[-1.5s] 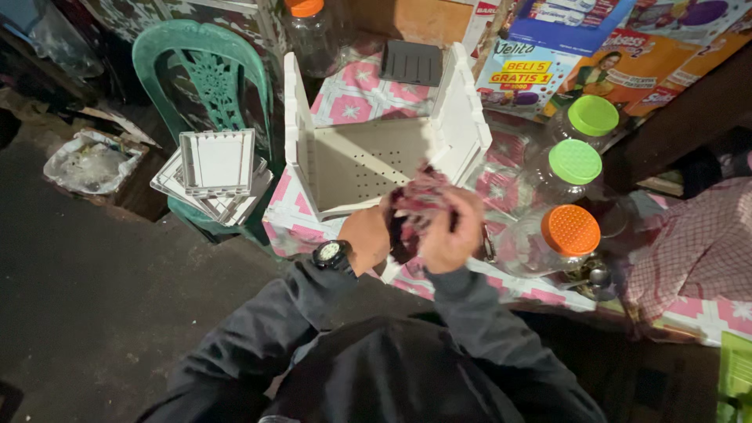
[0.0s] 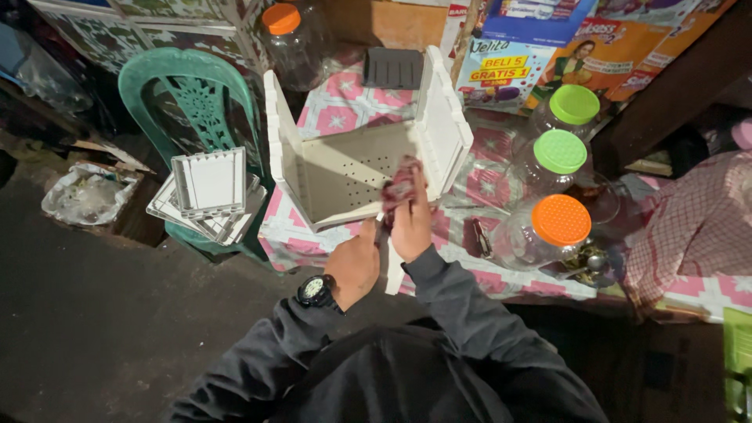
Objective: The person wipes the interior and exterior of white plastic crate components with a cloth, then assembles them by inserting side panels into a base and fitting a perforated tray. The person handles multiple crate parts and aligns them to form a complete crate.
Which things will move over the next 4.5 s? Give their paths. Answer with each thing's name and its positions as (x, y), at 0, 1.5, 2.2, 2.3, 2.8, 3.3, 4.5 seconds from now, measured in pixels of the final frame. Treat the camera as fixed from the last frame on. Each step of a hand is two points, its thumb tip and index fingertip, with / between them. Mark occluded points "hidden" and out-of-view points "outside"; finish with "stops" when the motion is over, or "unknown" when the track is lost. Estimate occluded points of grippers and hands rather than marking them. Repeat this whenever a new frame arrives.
red patterned cloth: (402, 188) (459, 213) (463, 196) (466, 198) (454, 179) (427, 185) (441, 174)
large white plastic crate panel: (392, 266) (355, 222) (364, 242) (368, 243) (401, 225) (387, 236) (391, 230)
left hand: (372, 248)/(369, 220) (285, 271)/(283, 252) (325, 238)/(301, 204) (329, 235)/(304, 230) (358, 233)/(353, 242) (359, 252)/(348, 260) (344, 247)/(351, 249)
right hand: (406, 201)/(414, 175) (461, 213)/(449, 210) (464, 206)/(459, 212) (466, 203)/(461, 205) (443, 196)/(452, 173) (418, 203)/(436, 173) (432, 196)/(453, 161)

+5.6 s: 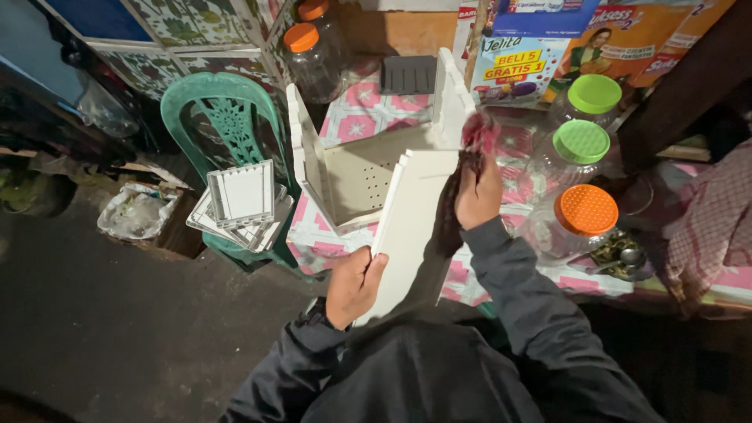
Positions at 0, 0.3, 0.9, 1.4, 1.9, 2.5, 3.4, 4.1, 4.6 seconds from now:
red patterned cloth: (477, 139) (388, 250) (468, 237) (481, 196) (426, 203) (398, 231) (407, 327) (364, 353) (226, 413)
large white plastic crate panel: (414, 233) (395, 204) (368, 207) (389, 242) (392, 247) (352, 225) (332, 303) (237, 334) (281, 323)
left hand: (383, 257)/(372, 271) (351, 237)/(353, 250) (306, 231)/(290, 213) (338, 240)/(334, 236) (349, 251)/(350, 256) (300, 257)/(302, 255) (212, 418)/(179, 390) (209, 411)/(218, 391) (246, 421)/(249, 394)
right hand: (470, 166)/(470, 145) (378, 274)/(372, 250) (451, 230)/(454, 227) (459, 208)/(461, 194) (393, 223)/(400, 193) (394, 246)/(389, 230) (401, 307)/(397, 301) (387, 315)/(383, 307) outside/(203, 416)

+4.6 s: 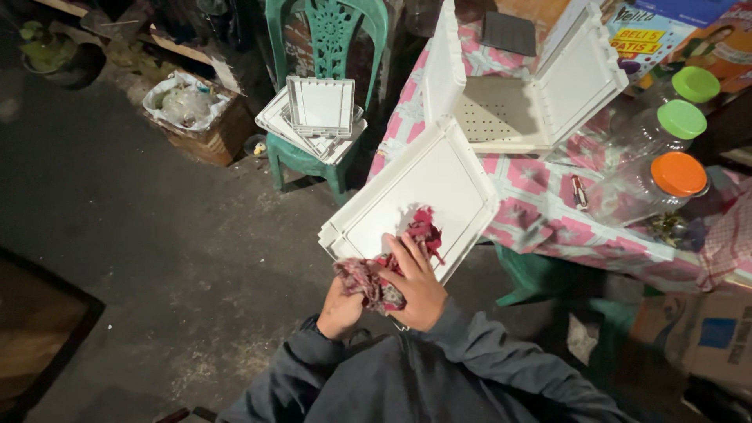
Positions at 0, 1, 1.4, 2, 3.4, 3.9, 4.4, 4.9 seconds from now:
red patterned cloth: (385, 266) (461, 165) (411, 224) (413, 201) (492, 169) (408, 230) (382, 225) (506, 221)
large white plastic crate panel: (411, 214) (410, 237) (413, 222) (415, 226) (418, 229) (414, 216) (419, 215) (389, 221)
left hand: (366, 291)/(371, 269) (370, 302)/(385, 288) (366, 296)/(380, 284) (372, 297)/(388, 287) (368, 302)/(384, 291) (359, 300)/(369, 280) (364, 299)/(374, 282) (328, 281)/(329, 257)
right hand: (384, 305)/(370, 261) (446, 184)/(453, 162) (410, 253)/(412, 236) (409, 216)/(412, 192) (481, 191)/(490, 164) (421, 252)/(413, 234) (381, 276)/(372, 239) (519, 220)/(518, 210)

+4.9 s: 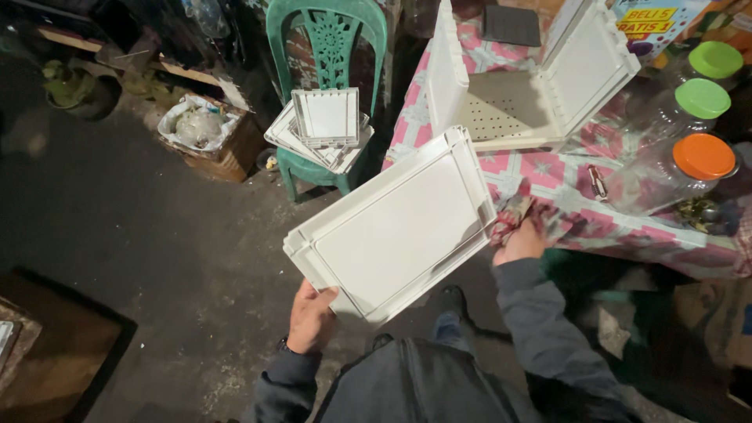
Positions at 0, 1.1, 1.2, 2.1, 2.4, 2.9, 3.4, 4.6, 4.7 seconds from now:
red patterned cloth: (512, 217) (475, 219) (470, 221) (437, 182) (427, 203) (445, 198) (355, 269) (387, 282) (408, 234)
large white plastic crate panel: (391, 226) (402, 241) (396, 241) (392, 238) (394, 245) (402, 251) (413, 227) (292, 198) (296, 203)
left hand: (334, 291)/(334, 266) (345, 283)/(352, 259) (362, 274)/(361, 261) (364, 289)/(360, 283) (368, 288)/(362, 286) (370, 294)/(366, 287) (366, 289)/(365, 266) (272, 259)/(274, 252) (274, 258)/(277, 253)
right hand: (526, 216)/(523, 205) (462, 223)/(464, 214) (454, 222)/(458, 220) (431, 204)/(434, 174) (419, 218)/(423, 188) (433, 206)/(439, 184) (370, 305)/(368, 257) (406, 288)/(400, 254) (431, 253)/(431, 219)

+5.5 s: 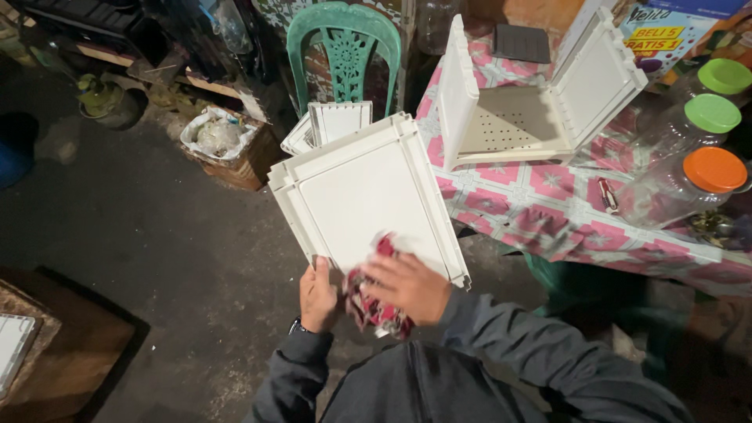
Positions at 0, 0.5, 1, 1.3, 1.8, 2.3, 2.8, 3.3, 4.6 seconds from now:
red patterned cloth: (376, 296) (379, 207) (376, 204) (380, 259) (409, 193) (371, 244) (415, 224) (373, 273) (455, 209)
large white plastic crate panel: (369, 211) (397, 239) (401, 246) (394, 241) (404, 253) (394, 218) (305, 197) (305, 184) (366, 217)
left hand: (320, 260)/(336, 267) (347, 265)/(362, 274) (362, 273)/(369, 266) (353, 275)/(362, 273) (368, 282)/(370, 282) (350, 260)/(355, 262) (268, 250)/(290, 240) (267, 252)/(289, 240) (335, 260)/(340, 270)
right hand: (392, 294)/(365, 279) (371, 253)/(365, 215) (386, 233)/(370, 221) (384, 288)/(367, 278) (416, 207)/(415, 183) (368, 282)/(362, 259) (414, 249)/(413, 227) (384, 297)/(369, 280) (475, 227)/(472, 203)

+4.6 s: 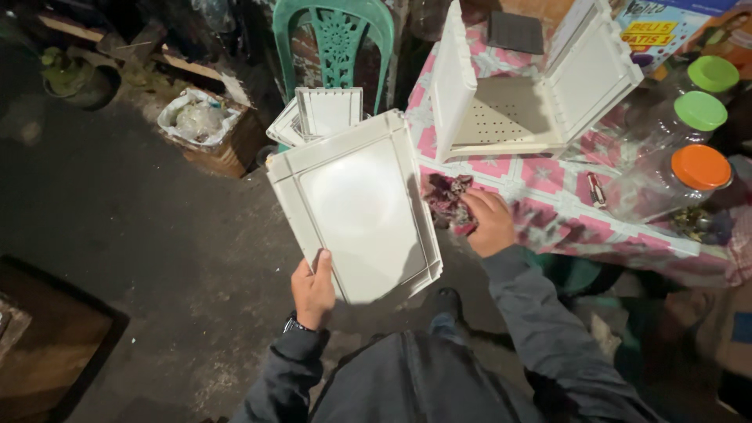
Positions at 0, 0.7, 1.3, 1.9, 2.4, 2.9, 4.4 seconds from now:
red patterned cloth: (448, 201) (545, 212) (586, 176) (641, 147) stops
large white plastic crate panel: (356, 208) (404, 184) (497, 108) (520, 91) (525, 89) (541, 102) (556, 83)
left hand: (324, 252)/(330, 262) (366, 216)/(374, 217) (461, 137)/(472, 145) (481, 118)/(489, 122) (494, 124)/(498, 104) (568, 114)/(550, 101) (487, 78)/(482, 68)
right hand: (467, 219)/(465, 194) (537, 217)/(545, 200) (556, 196)/(571, 169) (593, 167)/(606, 148) (573, 171)/(601, 139) (592, 161)/(615, 134) (629, 83)/(633, 72)

